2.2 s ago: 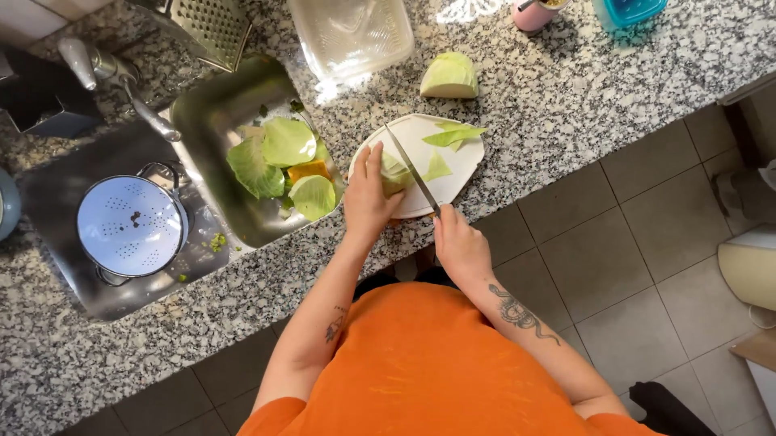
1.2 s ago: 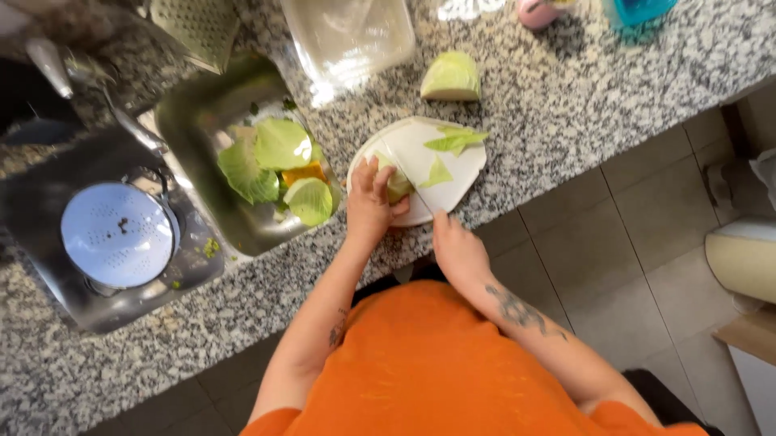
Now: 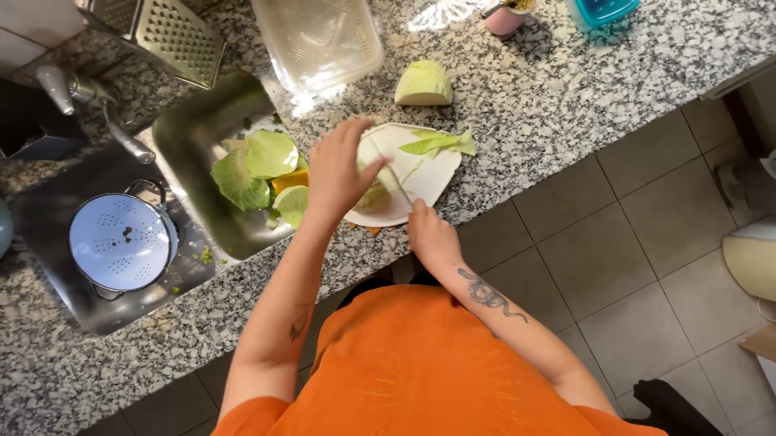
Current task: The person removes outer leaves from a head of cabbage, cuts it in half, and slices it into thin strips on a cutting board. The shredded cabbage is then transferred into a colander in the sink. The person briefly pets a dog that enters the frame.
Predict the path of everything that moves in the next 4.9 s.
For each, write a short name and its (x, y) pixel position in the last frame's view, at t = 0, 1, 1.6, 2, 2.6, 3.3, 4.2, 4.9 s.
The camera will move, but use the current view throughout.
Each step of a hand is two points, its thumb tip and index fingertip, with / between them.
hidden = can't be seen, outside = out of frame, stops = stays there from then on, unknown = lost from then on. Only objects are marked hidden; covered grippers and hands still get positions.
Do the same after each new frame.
black-handled kitchen knife: (400, 187) (375, 167) (376, 173) (379, 180) (369, 167) (380, 186) (368, 169) (383, 195)
cabbage wedge: (371, 194) (356, 180) (358, 183) (354, 185) (351, 182) (352, 181) (352, 186) (355, 187)
left hand: (387, 161)/(375, 121) (375, 207)/(349, 158) (378, 208)/(349, 161) (373, 201)/(347, 163) (372, 202)/(345, 168) (374, 202)/(345, 169) (373, 207)/(347, 169) (377, 212)/(348, 171)
right hand: (411, 217)/(418, 217) (390, 210)/(395, 214) (391, 212)/(396, 214) (396, 223)/(404, 224) (386, 206)/(393, 203) (396, 231)/(403, 232) (383, 207)/(389, 202) (397, 233)/(403, 227)

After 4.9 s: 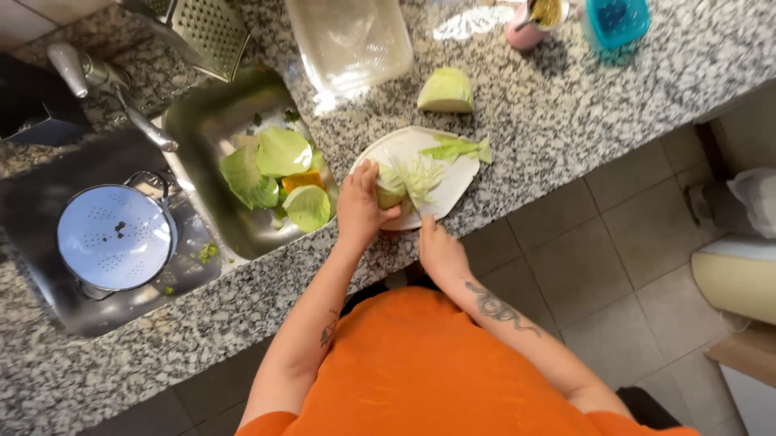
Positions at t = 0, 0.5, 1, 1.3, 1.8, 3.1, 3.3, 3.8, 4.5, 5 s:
black-handled kitchen knife: (410, 196) (406, 179) (398, 176) (403, 185) (396, 178) (394, 176) (403, 188) (393, 176) (391, 173) (394, 180)
right hand: (422, 235)/(428, 229) (422, 218)/(429, 218) (419, 221)/(423, 216) (422, 229)/(426, 224) (414, 217)/(417, 217) (412, 221)/(417, 218) (421, 230)/(426, 229) (409, 215)/(414, 213) (410, 212)/(415, 213) (412, 222)/(416, 219)

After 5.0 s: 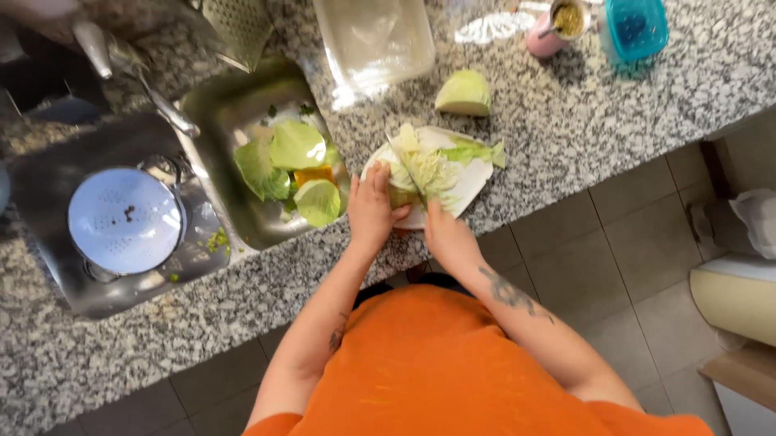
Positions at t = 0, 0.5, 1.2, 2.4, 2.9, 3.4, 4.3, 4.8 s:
black-handled kitchen knife: (412, 177) (408, 178) (410, 175) (418, 174) (406, 168) (415, 184) (431, 201) (398, 183)
cabbage wedge: (399, 187) (398, 189) (398, 186) (398, 188) (397, 186) (397, 187) (387, 169) (387, 169)
green cabbage leaf scraps: (473, 153) (473, 153) (473, 153) (473, 153) (473, 153) (473, 153) (473, 153) (493, 157)
left hand: (408, 213)/(387, 169) (410, 212)/(386, 168) (410, 208)/(385, 170) (408, 213)/(384, 171) (409, 210)/(383, 168) (409, 211)/(384, 170) (455, 159)/(457, 147) (477, 149)/(476, 151)
right hand: (428, 220)/(432, 217) (424, 218)/(427, 218) (430, 218)/(436, 212) (432, 215)/(438, 214) (424, 206)/(428, 203) (430, 224)/(434, 223) (433, 217)/(435, 225) (433, 232)/(432, 233)

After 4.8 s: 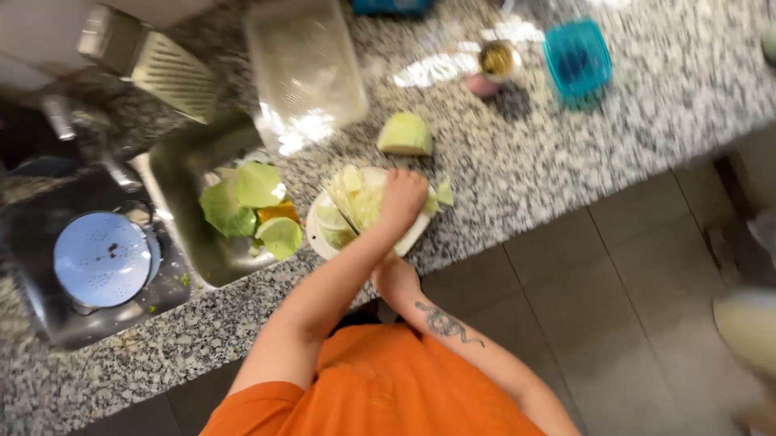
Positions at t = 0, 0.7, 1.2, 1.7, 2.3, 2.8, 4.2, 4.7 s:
black-handled kitchen knife: (349, 222) (351, 226) (353, 230) (342, 196) (347, 197) (347, 200) (388, 188) (439, 220)
white cutting board: (370, 216) (370, 216) (370, 216) (363, 193) stops
cabbage wedge: (333, 222) (333, 222) (333, 222) (333, 222) (333, 222) (333, 222) (331, 200) (315, 203)
green cabbage leaf scraps: (438, 196) (459, 179) (476, 167) stops
clear plastic container: (306, 71) (306, 71) (306, 71) (306, 71) (311, 77) (326, 63) stops
left hand: (419, 189)/(419, 191) (458, 186)/(460, 170) (329, 279)/(297, 245) (339, 246)/(309, 219) (257, 91)/(256, 63) (275, 134)/(274, 117) (336, 225)/(317, 185) (360, 227)/(363, 179)
right hand: (383, 270)/(384, 271) (290, 192)/(287, 184) (369, 273)/(376, 255) (362, 243)/(371, 230) (362, 234)/(370, 223) (357, 239)/(370, 228) (405, 226)/(408, 203) (469, 255)/(471, 234)

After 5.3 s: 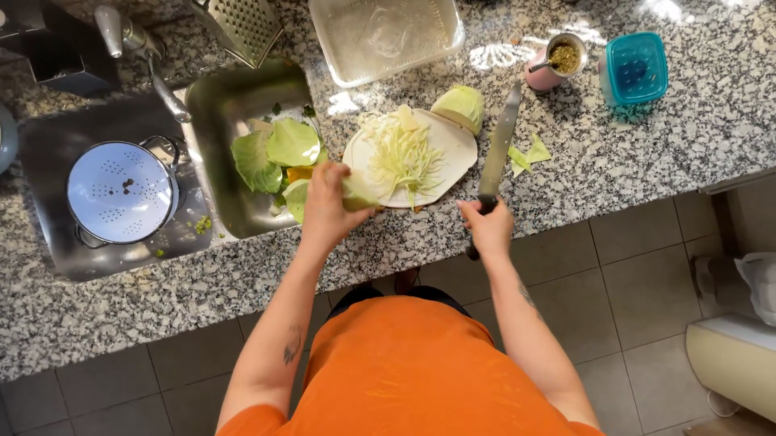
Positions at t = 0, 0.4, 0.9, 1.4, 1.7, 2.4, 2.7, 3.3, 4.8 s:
black-handled kitchen knife: (496, 160) (484, 151) (491, 168) (483, 147) (324, 167) (89, 230) (32, 255) (73, 248) (553, 203)
white cutting board: (410, 157) (409, 161) (415, 168) (405, 149) (257, 205) (52, 222) (33, 212) outside (410, 165)
cabbage wedge: (354, 194) (363, 234) stops
shredded cabbage: (403, 153) (403, 153) (403, 153) (403, 153) (403, 153) (403, 153) (102, 197) (129, 197) (129, 197)
left hand: (372, 213)/(348, 175) (368, 258)/(361, 211) (359, 120)/(369, 113) (342, 138)/(336, 132) (154, 282)/(176, 247) outside outside outside (361, 147)/(349, 138)
right hand: (459, 204)/(471, 212) (443, 192)/(452, 194) (442, 200)/(458, 200) (434, 186)/(452, 192) (302, 229)/(323, 227) (108, 261)/(127, 271) (51, 283)/(69, 296) (85, 266)/(90, 282) (515, 244)/(522, 255)

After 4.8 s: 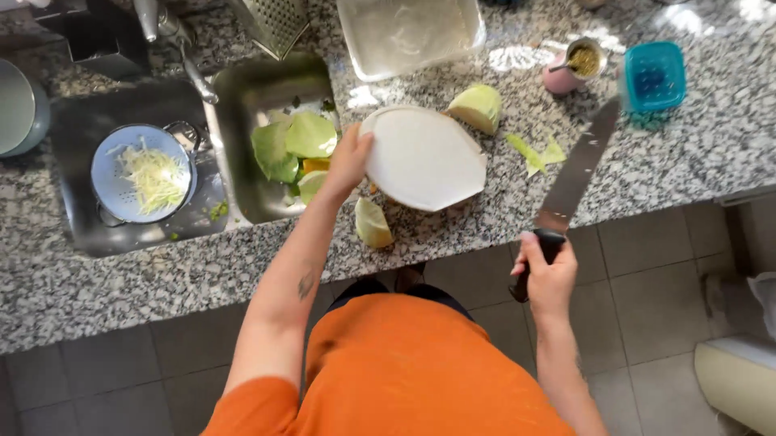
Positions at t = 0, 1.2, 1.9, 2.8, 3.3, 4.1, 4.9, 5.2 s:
black-handled kitchen knife: (566, 194) (455, 153) (417, 160) (404, 152) (414, 139) (405, 146) (399, 140) (397, 133)
cabbage wedge: (372, 224) (362, 191) (388, 153) stops
left hand: (379, 133)/(367, 126) (376, 220)/(345, 168) (394, 160)/(388, 125) (394, 160)/(387, 128) (395, 177)/(382, 132) stops
right hand: (526, 233)/(533, 244) (444, 191)/(453, 193) (426, 200)/(431, 198) (409, 192)/(412, 195) (419, 182)/(424, 185) (408, 183)/(416, 180) (406, 177)/(413, 177) (401, 171)/(411, 165)

